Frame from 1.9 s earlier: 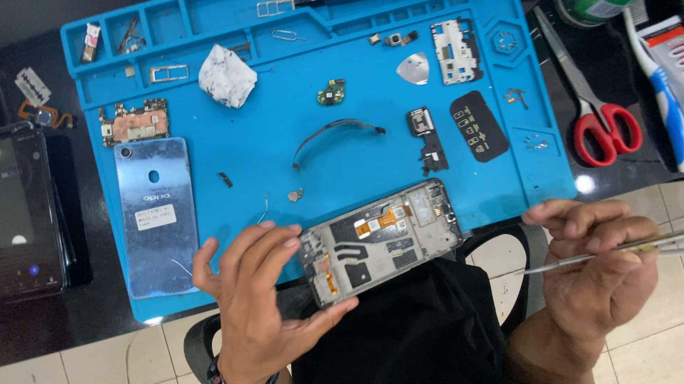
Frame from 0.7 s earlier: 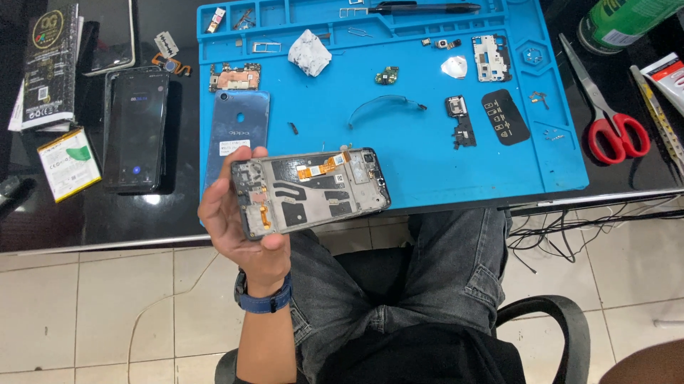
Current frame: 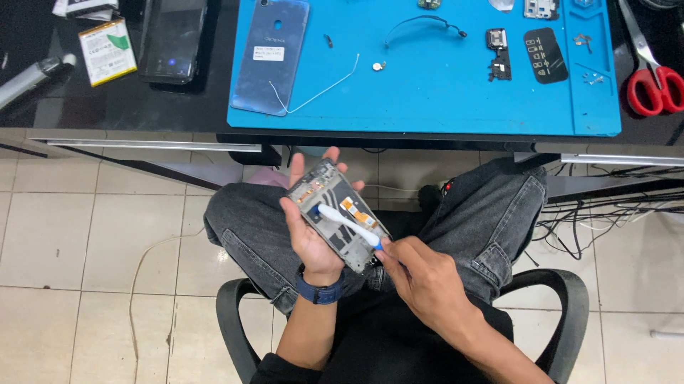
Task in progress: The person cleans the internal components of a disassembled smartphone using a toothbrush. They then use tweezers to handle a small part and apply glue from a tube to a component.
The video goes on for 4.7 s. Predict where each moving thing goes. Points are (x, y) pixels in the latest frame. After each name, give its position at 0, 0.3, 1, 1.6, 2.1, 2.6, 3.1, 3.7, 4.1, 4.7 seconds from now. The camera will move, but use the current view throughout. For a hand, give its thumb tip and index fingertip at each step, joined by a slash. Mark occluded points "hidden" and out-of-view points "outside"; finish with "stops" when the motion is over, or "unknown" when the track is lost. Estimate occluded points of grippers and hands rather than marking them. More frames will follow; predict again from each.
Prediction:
disassembled phone frame: (340, 215) (327, 224) (315, 195) (368, 220) (416, 233) (391, 204) (385, 199) (354, 199) (358, 197) (361, 204)
blue and white toothbrush: (374, 240) (353, 246) (341, 220) (415, 198) (466, 218) (440, 190) (439, 188) (398, 216) (399, 220) (420, 195)
left hand: (280, 202)/(296, 157) (270, 210)/(286, 164) (260, 202)/(269, 162) (350, 285)/(306, 227) (358, 142)/(359, 132) (346, 188)/(352, 177) (335, 182)/(374, 182) (329, 202)/(353, 184) (336, 188)/(347, 173) (340, 197)/(351, 185)
right hand: (383, 256)/(392, 259) (365, 259)/(372, 258) (353, 234)/(364, 240) (398, 204)/(397, 203) (451, 225)/(452, 227) (430, 194)/(432, 195) (424, 187)/(422, 188) (408, 226)/(404, 225) (406, 224)/(410, 224) (423, 213)/(426, 215)

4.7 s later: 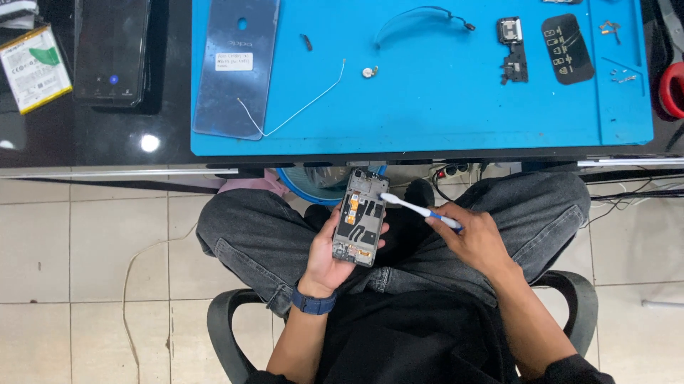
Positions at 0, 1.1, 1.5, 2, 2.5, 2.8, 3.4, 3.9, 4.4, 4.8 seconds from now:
disassembled phone frame: (360, 218) (349, 205) (333, 202) (310, 199) (309, 199) (308, 200) (307, 201) (309, 203) (330, 209) (345, 219)
blue and white toothbrush: (425, 212) (379, 250) (393, 236) (384, 250) (376, 259) (380, 246) (367, 253) (384, 249) (387, 247) (405, 223)
left hand: (337, 211)/(348, 198) (328, 202)/(345, 188) (310, 199)/(324, 182) (294, 214)/(313, 183) (290, 224)/(320, 184) (289, 223)/(316, 184) (287, 219)/(319, 183) (290, 223)/(316, 189) (305, 218)/(340, 192) (315, 214)/(358, 206)
right hand: (428, 227)/(431, 229) (378, 251)/(385, 255) (393, 242)/(396, 246) (390, 251)/(392, 257) (380, 263)/(383, 261) (382, 252)/(385, 253) (368, 264)/(372, 264) (389, 250)/(391, 252) (390, 246)/(394, 251) (409, 225)/(411, 227)

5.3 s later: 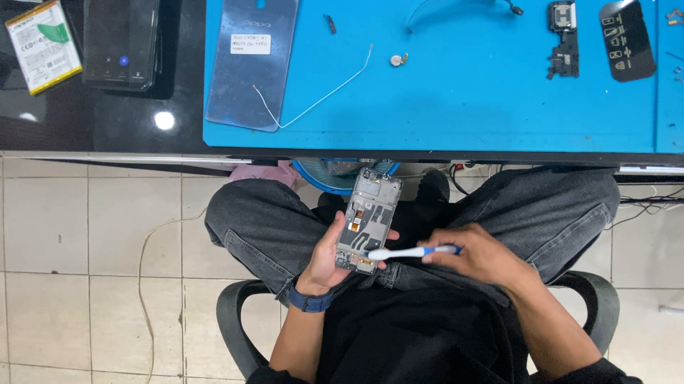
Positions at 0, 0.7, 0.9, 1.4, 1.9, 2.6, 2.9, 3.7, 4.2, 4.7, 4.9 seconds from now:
blue and white toothbrush: (420, 252) (427, 213) (424, 221) (411, 243) (421, 247) (399, 215) (397, 222) (389, 282) (384, 257) (411, 205) (404, 227)
left hand: (340, 213)/(381, 216) (337, 220)/(381, 221) (333, 220)/(378, 219) (330, 219)/(373, 220) (333, 224)/(376, 224) (328, 219)/(378, 220) (325, 219)/(377, 221) (305, 222)/(376, 220) (293, 218)/(366, 203) (326, 221)/(384, 222) (334, 226)/(385, 228)
right hand: (428, 250)/(431, 250) (426, 234)/(430, 236) (426, 230)/(432, 228) (422, 241)/(426, 245) (427, 242)/(431, 246) (403, 220)/(407, 227) (403, 228)/(409, 232) (397, 273)/(404, 277) (391, 259)/(399, 262) (411, 224)/(417, 229) (406, 228)/(414, 230)

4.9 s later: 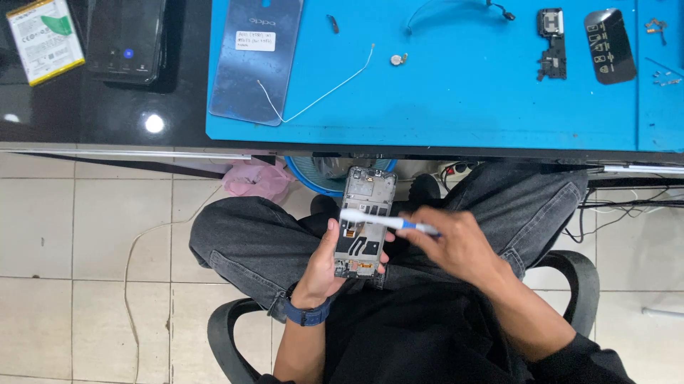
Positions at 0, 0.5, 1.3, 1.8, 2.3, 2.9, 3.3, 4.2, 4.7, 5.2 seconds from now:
disassembled phone frame: (364, 222) (367, 229) (369, 230) (360, 230) (349, 223) (347, 230) (347, 232) (353, 234) (355, 233) (341, 224)
blue and white toothbrush: (399, 223) (406, 217) (400, 220) (392, 220) (374, 217) (406, 205) (410, 204) (383, 215) (384, 206) (395, 213)
left hand: (330, 222)/(380, 225) (335, 223)/(383, 229) (333, 218)/(391, 221) (328, 215)/(385, 224) (320, 210)/(339, 202) (315, 215)/(373, 221) (313, 218)/(374, 226) (323, 219)/(375, 226) (320, 215)/(377, 230) (296, 215)/(359, 214)
right hand: (401, 224)/(409, 225) (410, 216)/(415, 218) (411, 224)/(413, 214) (398, 223)/(407, 227) (379, 225)/(388, 229) (409, 212)/(418, 217) (414, 210)/(424, 218) (387, 225)/(398, 230) (388, 213)/(401, 220) (398, 220)/(407, 224)

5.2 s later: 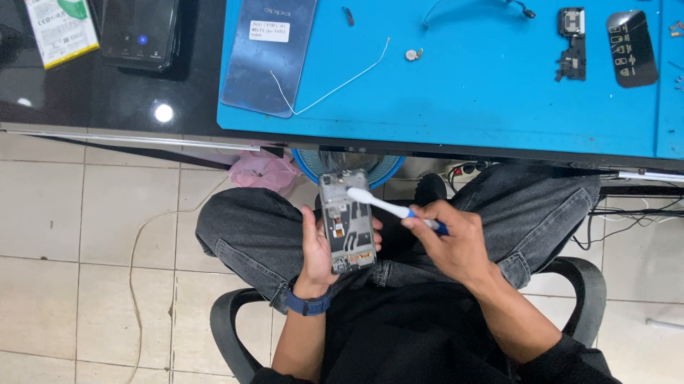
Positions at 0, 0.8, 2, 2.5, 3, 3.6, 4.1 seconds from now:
disassembled phone frame: (348, 221) (322, 203) (324, 196) (351, 209) (320, 201) (325, 200) (320, 197)
blue and white toothbrush: (404, 212) (384, 246) (396, 250) (402, 217) (403, 241) (416, 231) (407, 243)
left hand: (304, 210)/(367, 212) (288, 209)/(326, 179) (289, 213)/(339, 177) (310, 221)/(361, 189) (291, 214)/(338, 179) (292, 212)/(336, 175) (285, 211)/(329, 173)
right hand: (406, 219)/(416, 223) (390, 249)/(399, 258) (403, 257)/(410, 258) (405, 233)/(412, 235) (408, 249)/(412, 248) (412, 248)/(417, 247) (411, 251)/(418, 253)

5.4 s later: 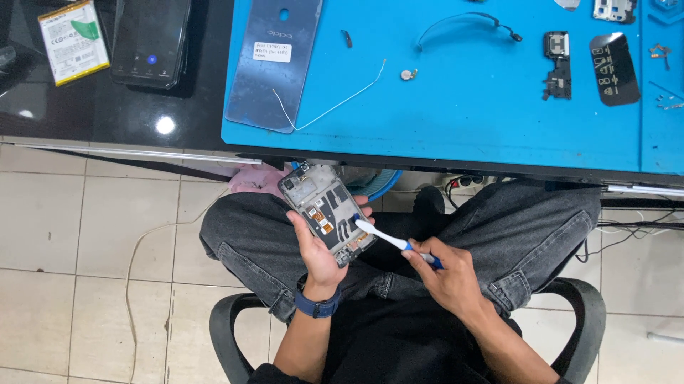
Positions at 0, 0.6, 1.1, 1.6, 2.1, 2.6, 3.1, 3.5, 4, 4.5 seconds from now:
disassembled phone frame: (328, 212) (363, 226) (355, 222) (362, 216) (360, 217) (367, 226) (360, 226) (360, 220) (330, 214) (316, 214)
blue and white toothbrush: (404, 245) (422, 223) (409, 245) (399, 250) (403, 252) (420, 225) (428, 227) (398, 269) (412, 248) (412, 254)
left hand: (297, 218)/(344, 191) (326, 210)/(387, 213) (319, 208)/(382, 210) (315, 201)/(383, 204) (307, 210)/(376, 204) (312, 217)/(379, 215) (306, 214)/(374, 213) (314, 210)/(378, 209) (292, 218)/(345, 192) (281, 228)/(317, 189)
right hand: (410, 251)/(415, 255) (423, 235)/(430, 239) (418, 245)/(425, 252) (406, 258)/(415, 262) (411, 256)/(424, 262) (424, 237)/(433, 247) (427, 245)/(437, 254) (407, 272)/(417, 276) (407, 269)/(412, 270) (410, 266)/(419, 270)

